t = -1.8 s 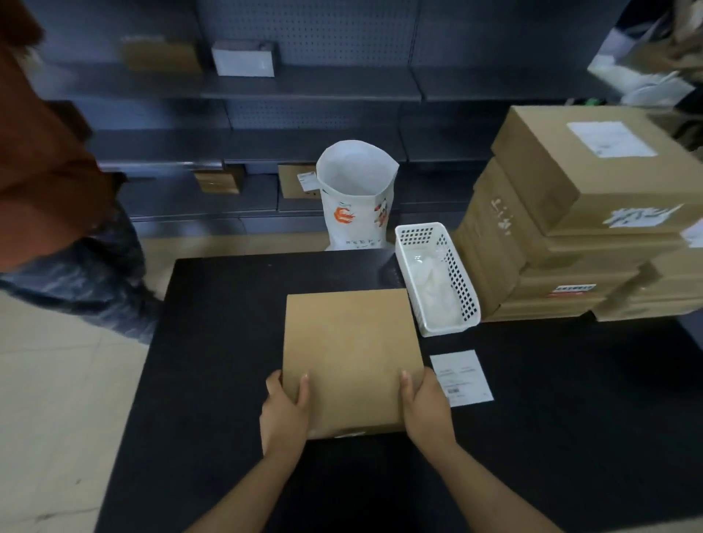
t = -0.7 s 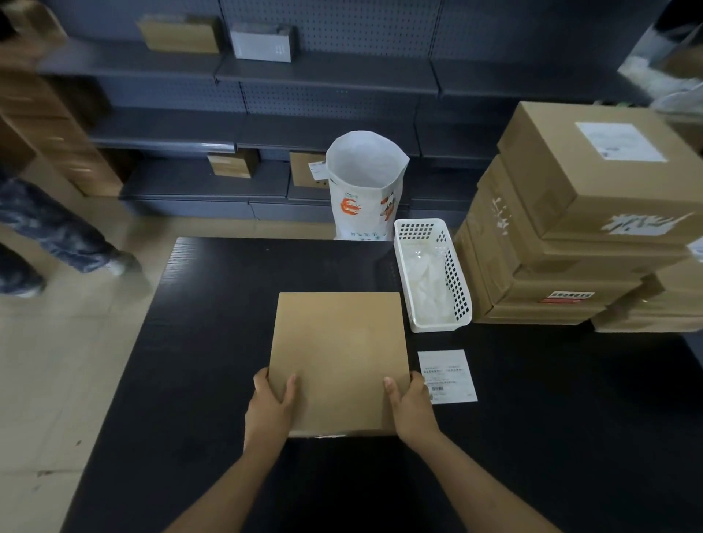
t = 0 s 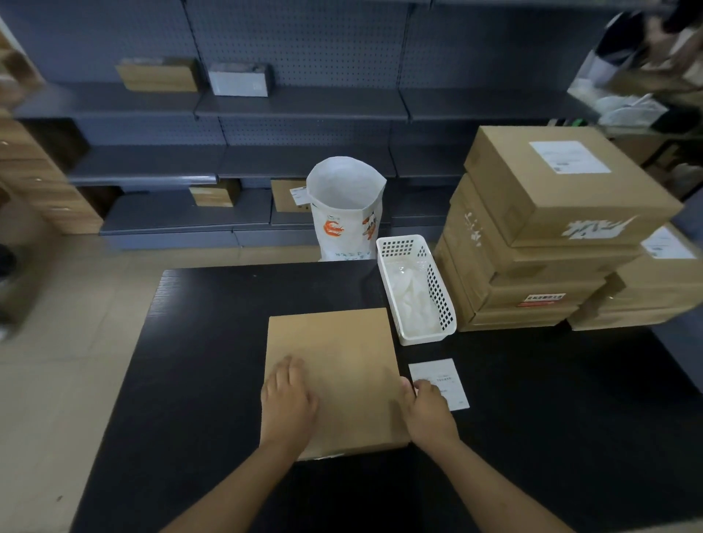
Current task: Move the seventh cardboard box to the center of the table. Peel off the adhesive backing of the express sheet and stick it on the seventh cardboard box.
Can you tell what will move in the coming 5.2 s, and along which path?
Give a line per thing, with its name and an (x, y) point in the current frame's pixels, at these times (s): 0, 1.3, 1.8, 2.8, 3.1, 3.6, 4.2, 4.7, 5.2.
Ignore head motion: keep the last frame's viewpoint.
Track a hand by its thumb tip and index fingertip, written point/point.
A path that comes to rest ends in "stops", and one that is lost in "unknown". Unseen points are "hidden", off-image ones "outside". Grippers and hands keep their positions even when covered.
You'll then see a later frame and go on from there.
white printed shipping label: (440, 382) (457, 372) (415, 314) (286, 338) (297, 337) (311, 340) (316, 376) (318, 368) (321, 366)
left hand: (308, 389)/(297, 360) (441, 355)/(443, 343) (402, 309)/(403, 306) (285, 334)/(294, 320) (296, 334)/(302, 319) (309, 335)/(316, 322) (313, 348)/(321, 346) (315, 351)/(321, 350) (319, 354)/(325, 353)
right hand: (403, 377)/(414, 383) (468, 389)/(466, 388) (421, 326)/(421, 322) (300, 343)/(283, 342) (312, 341)/(297, 344) (325, 342)/(313, 346) (324, 344)/(312, 351) (322, 348)/(315, 355) (327, 352)/(319, 358)

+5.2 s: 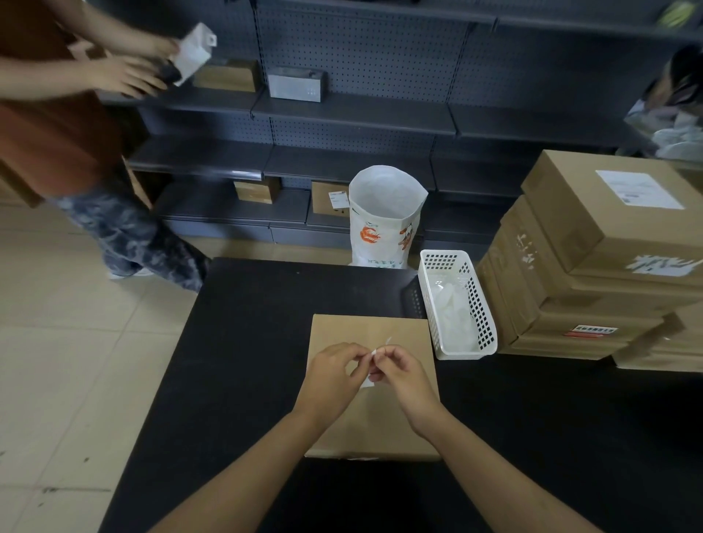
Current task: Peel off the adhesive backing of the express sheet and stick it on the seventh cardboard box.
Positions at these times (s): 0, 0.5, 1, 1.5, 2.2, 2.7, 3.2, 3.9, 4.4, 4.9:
white printed shipping label: (370, 368) (372, 371) (364, 366) (366, 335) (367, 314) (392, 329) (395, 334) (371, 318) (352, 318) (365, 330)
white label backing paper: hidden hidden hidden (405, 350) (464, 324) (460, 313) (465, 312) (462, 324) stops
left hand: (370, 356)/(375, 356) (371, 359)/(377, 357) (356, 348)/(363, 354) (339, 328)/(344, 333) (350, 323)/(357, 332) (375, 327)/(382, 336) (381, 335)/(388, 345) (355, 325)/(363, 330) (352, 334)/(359, 338) (355, 331)/(344, 325)
right hand: (375, 355)/(368, 360) (376, 352)/(372, 364) (377, 353)/(373, 360) (422, 359)/(417, 353) (483, 324)/(472, 321) (461, 322)/(455, 319) (461, 327)/(464, 335) (398, 380)/(391, 355) (384, 317)/(377, 333) (378, 324)/(371, 327)

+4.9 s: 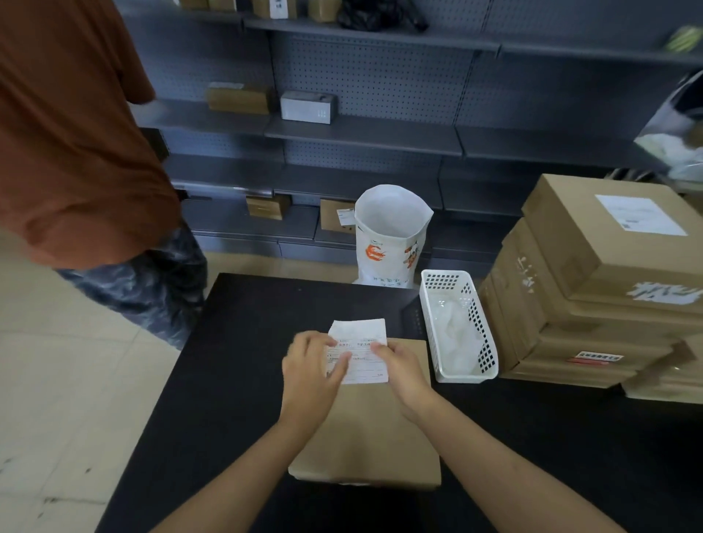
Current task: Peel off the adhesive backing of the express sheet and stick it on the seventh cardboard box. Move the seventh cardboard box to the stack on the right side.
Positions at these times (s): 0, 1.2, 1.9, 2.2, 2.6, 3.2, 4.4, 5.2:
square brown cardboard box: (367, 408) (367, 408) (367, 408) (367, 408) (367, 408) (367, 408) (362, 408) (350, 422)
white printed shipping label: (358, 352) (369, 390) (371, 391) (371, 392) (371, 392) (371, 392) (368, 398) (353, 413)
left hand: (348, 352)/(337, 346) (351, 379)/(339, 392) (365, 402)/(367, 374) (367, 399)/(366, 369) (356, 391)/(338, 359) (364, 410)/(352, 378) (321, 412)/(295, 417) (302, 449)/(281, 445)
right hand: (372, 345)/(366, 348) (391, 381)/(398, 391) (371, 397)/(373, 369) (374, 395)/(376, 369) (384, 390)/(406, 363) (375, 414)/(392, 382) (411, 416)/(436, 415) (400, 438)/(418, 433)

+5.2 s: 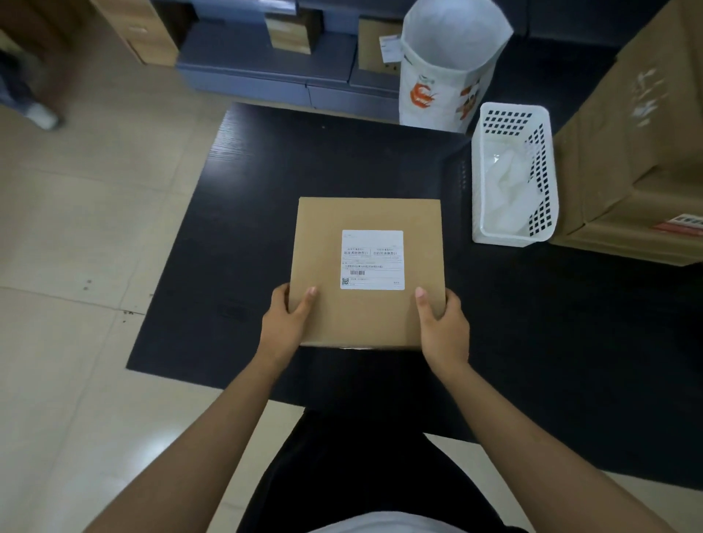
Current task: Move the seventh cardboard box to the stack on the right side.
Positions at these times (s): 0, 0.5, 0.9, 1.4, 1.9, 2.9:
square brown cardboard box: (369, 270) (354, 276) (468, 332) outside outside outside
white printed shipping label: (372, 259) (359, 263) (484, 319) outside outside outside
left hand: (315, 286)/(296, 282) (290, 291)/(273, 285) (397, 327)/(372, 306) outside outside outside
right hand: (420, 287)/(441, 287) (406, 299)/(425, 298) (538, 387)/(546, 381) outside outside outside

